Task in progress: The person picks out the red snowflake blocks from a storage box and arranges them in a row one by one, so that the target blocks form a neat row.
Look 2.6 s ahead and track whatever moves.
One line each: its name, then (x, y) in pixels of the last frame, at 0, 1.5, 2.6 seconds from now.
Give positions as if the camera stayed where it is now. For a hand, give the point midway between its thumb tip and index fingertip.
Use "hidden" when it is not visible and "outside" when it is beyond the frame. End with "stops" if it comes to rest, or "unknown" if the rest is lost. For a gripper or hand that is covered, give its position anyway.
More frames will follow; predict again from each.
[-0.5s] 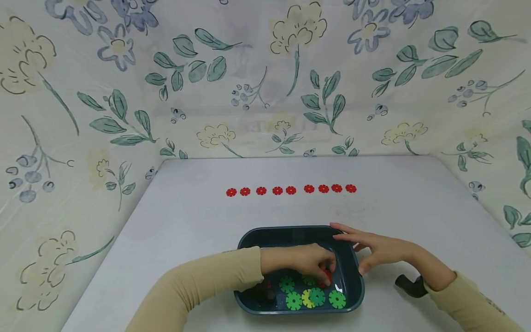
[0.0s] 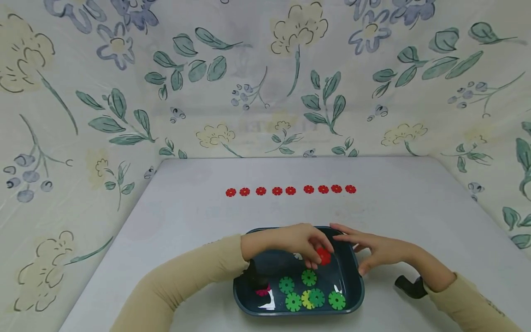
red snowflake block: (324, 256) (228, 173) (217, 193)
left hand: (322, 259) (224, 172) (211, 194)

